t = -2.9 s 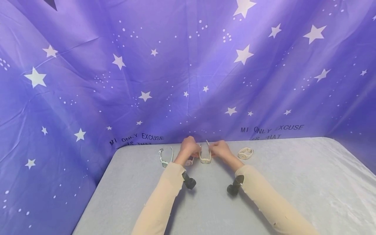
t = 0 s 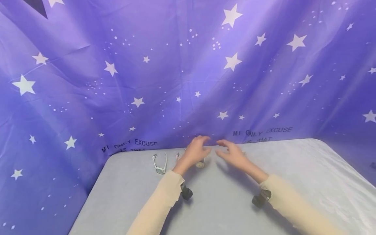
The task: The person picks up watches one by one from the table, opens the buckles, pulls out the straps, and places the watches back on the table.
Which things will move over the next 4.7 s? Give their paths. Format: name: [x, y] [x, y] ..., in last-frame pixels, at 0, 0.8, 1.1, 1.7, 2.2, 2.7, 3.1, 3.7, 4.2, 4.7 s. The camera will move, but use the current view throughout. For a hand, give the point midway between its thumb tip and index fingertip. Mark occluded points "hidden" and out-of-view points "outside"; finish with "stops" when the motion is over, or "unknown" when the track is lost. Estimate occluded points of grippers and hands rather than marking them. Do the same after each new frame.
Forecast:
cream wristwatch: [238, 156] [238, 156] [238, 156] [238, 156] [237, 156] [237, 157] [236, 157] [235, 157] [234, 154] [225, 143]
left hand: [213, 144] [231, 147] [233, 149] [237, 155] [237, 156] [237, 156] [236, 158] [235, 158] [234, 155] [226, 143]
right hand: [220, 147] [245, 148] [246, 152] [246, 157] [245, 157] [244, 158] [244, 157] [243, 157] [242, 152] [235, 141]

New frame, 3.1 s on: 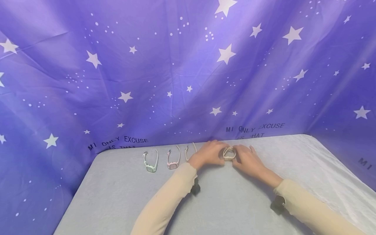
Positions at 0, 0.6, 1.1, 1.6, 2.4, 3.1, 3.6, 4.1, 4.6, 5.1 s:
cream wristwatch: [229, 154] [228, 154] [227, 151] [218, 141] [201, 135] [200, 139] stops
left hand: [229, 155] [228, 155] [227, 152] [219, 140] [199, 136] [198, 141] [202, 143] stops
right hand: [237, 154] [236, 154] [235, 149] [228, 139] [211, 133] [209, 138] [210, 140] [208, 135] stops

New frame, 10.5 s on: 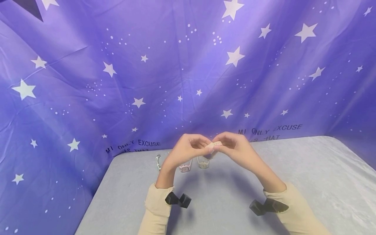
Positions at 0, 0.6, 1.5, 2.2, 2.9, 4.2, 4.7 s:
right hand: [216, 146] [217, 146] [216, 147] [216, 147] [218, 145] [222, 139] [224, 137]

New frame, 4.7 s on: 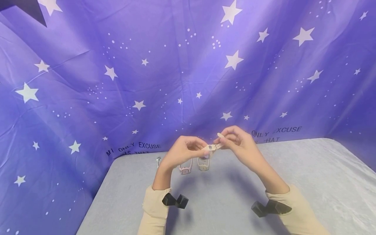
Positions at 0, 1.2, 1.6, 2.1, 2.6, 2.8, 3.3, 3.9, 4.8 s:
left hand: [211, 153] [216, 154] [217, 152] [217, 151] [221, 153] [221, 154] [222, 153] [222, 150] [223, 147]
right hand: [223, 139] [223, 139] [223, 139] [223, 138] [223, 137] [223, 137] [223, 136] [223, 134] [229, 130]

